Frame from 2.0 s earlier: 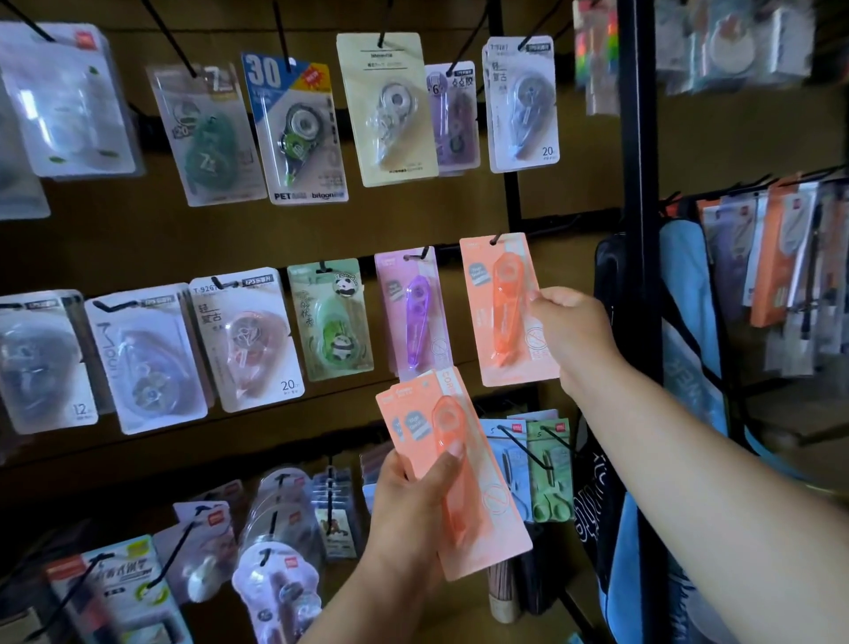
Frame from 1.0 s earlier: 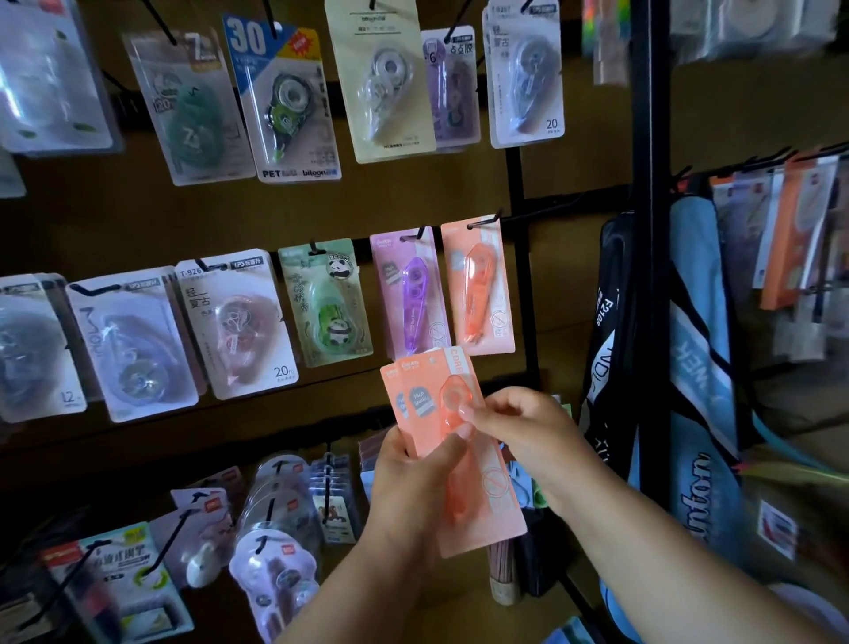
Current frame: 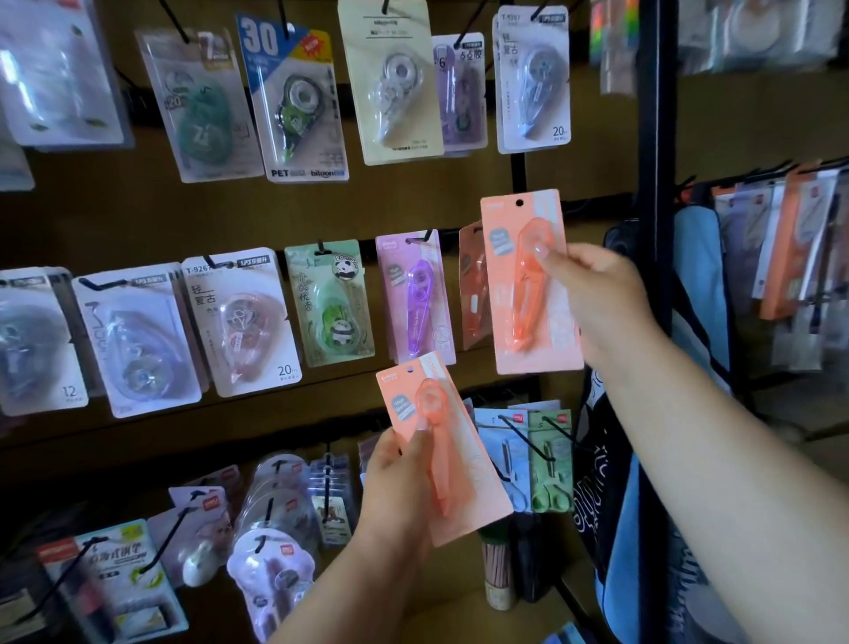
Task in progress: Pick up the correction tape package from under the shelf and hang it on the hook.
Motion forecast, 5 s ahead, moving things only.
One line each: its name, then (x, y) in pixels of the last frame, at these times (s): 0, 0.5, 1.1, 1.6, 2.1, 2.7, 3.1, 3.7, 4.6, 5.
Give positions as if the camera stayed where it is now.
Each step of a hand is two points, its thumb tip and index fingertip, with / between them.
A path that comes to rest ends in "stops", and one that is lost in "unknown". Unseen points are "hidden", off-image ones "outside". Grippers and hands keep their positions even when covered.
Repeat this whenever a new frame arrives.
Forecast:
orange correction tape package: (529, 281) (504, 292) (484, 285) (481, 249) (481, 249) hidden hidden hidden hidden hidden
orange correction tape package: (442, 449) (446, 448) (446, 438) (489, 361) (518, 291) (489, 292) (490, 292) (490, 292) hidden hidden
blue correction tape package: hidden hidden outside outside outside outside outside outside (530, 627) (479, 608)
left hand: (427, 407)/(443, 416) (433, 405)/(449, 417) (435, 400)/(442, 409) (415, 410)/(440, 419) (419, 421)/(441, 425) (423, 441)/(442, 445) (447, 543)/(464, 558) outside outside outside
right hand: (530, 244)/(530, 252) (502, 252)/(509, 267) (484, 313)/(494, 324) (476, 331)/(478, 344) (511, 253)/(507, 271) (493, 269)/(502, 293) (506, 469)/(515, 481) outside outside outside

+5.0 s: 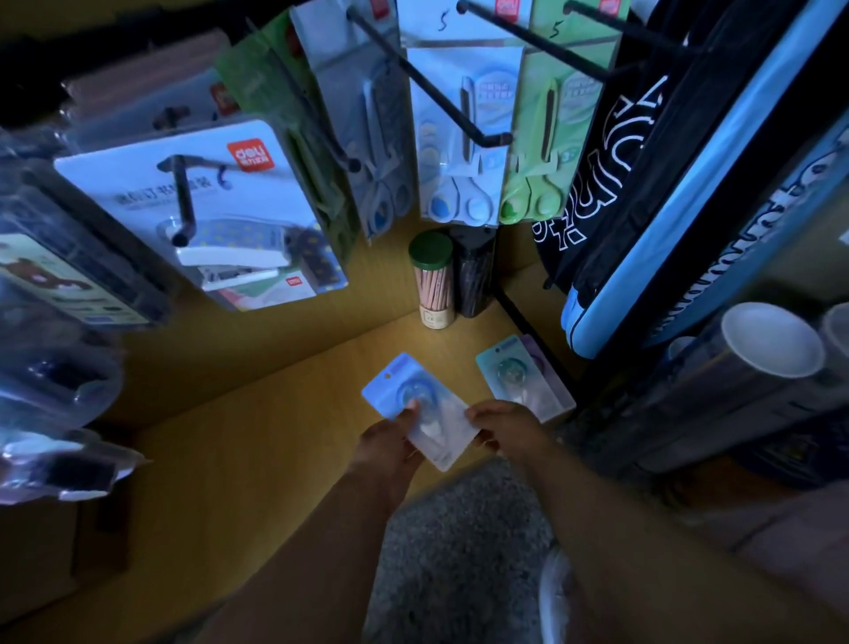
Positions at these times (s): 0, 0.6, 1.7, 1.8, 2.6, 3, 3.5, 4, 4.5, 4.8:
blue correction tape package: (421, 410) (419, 425) (408, 395) (420, 393) (429, 403) (425, 398) (411, 395) (387, 415) (327, 528) hidden
teal correction tape package: (519, 381) (511, 384) (450, 396) (458, 398) (460, 417) (458, 415) (446, 414) (428, 426) (393, 435) (392, 444)
lilac correction tape package: (550, 373) (550, 373) (550, 373) (529, 374) (509, 363) (508, 363) (508, 359) (482, 349) (444, 410) (464, 425)
left hand: (418, 405)/(427, 406) (417, 426)/(419, 418) (432, 405)/(433, 395) (442, 408)/(442, 398) (439, 428)/(442, 416) (436, 428)/(440, 414) (425, 428)/(428, 417) (407, 435)/(410, 424) (394, 431)/(386, 423) (406, 408)/(395, 399)
right hand: (465, 418)/(465, 420) (538, 397)/(556, 407) (510, 394)/(511, 405) (541, 392)/(539, 402) (551, 399)/(551, 398) (500, 389)/(539, 388) (487, 378)/(534, 382) (484, 367)/(493, 376) (463, 405)/(451, 416) (487, 404)/(472, 413)

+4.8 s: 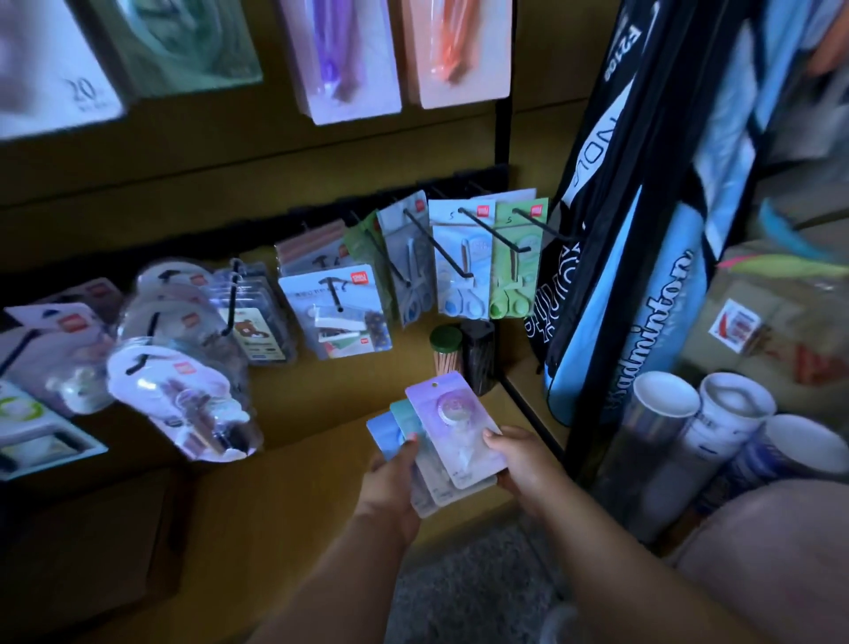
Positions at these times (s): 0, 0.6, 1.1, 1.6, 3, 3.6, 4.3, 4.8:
blue correction tape package: (389, 438) (409, 397) (417, 318) (372, 136) (383, 122) (406, 155) (448, 167) (454, 164)
teal correction tape package: (414, 437) (452, 431) (523, 355) (551, 85) (554, 52) (578, 23) outside outside
lilac correction tape package: (458, 429) (509, 420) (632, 316) outside outside hidden hidden hidden
left hand: (423, 434)/(415, 434) (491, 410)/(456, 391) (508, 326)/(477, 315) (481, 147)/(455, 131) (494, 125)/(455, 122) (427, 107)/(434, 123) (443, 117)/(453, 118) (448, 116)/(453, 121)
right hand: (479, 437)/(469, 443) (513, 379)/(514, 405) (577, 287)/(586, 312) outside outside (498, 74)/(509, 99) outside outside/(596, 7)

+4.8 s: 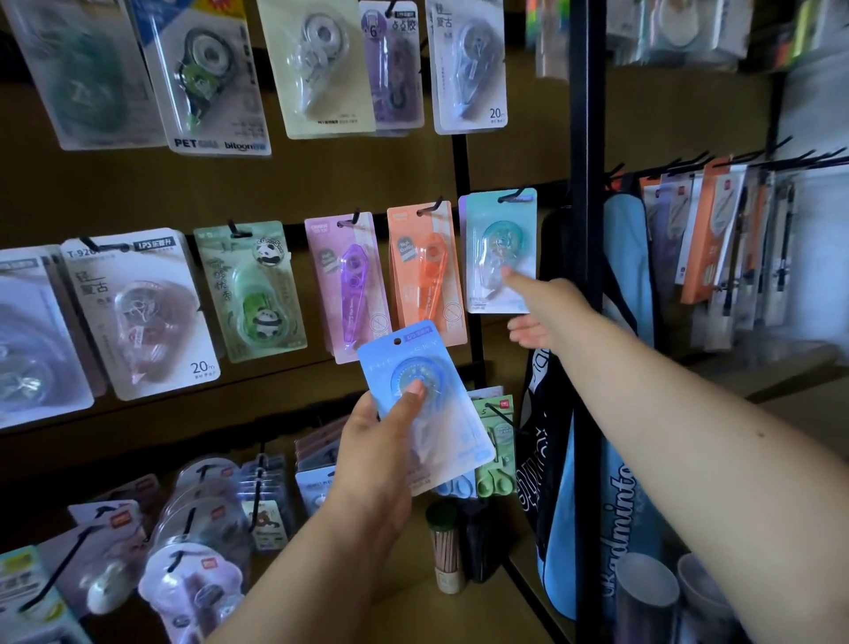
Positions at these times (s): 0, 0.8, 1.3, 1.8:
blue correction tape package: (426, 406) (465, 356) (534, 246) (521, 248)
left hand: (420, 381)/(425, 378) (402, 378)/(425, 391) (410, 391)/(423, 393) (415, 412)/(425, 418)
right hand: (497, 263)/(515, 294) (464, 340)/(463, 345) (538, 218)/(536, 231) (528, 221)/(539, 248)

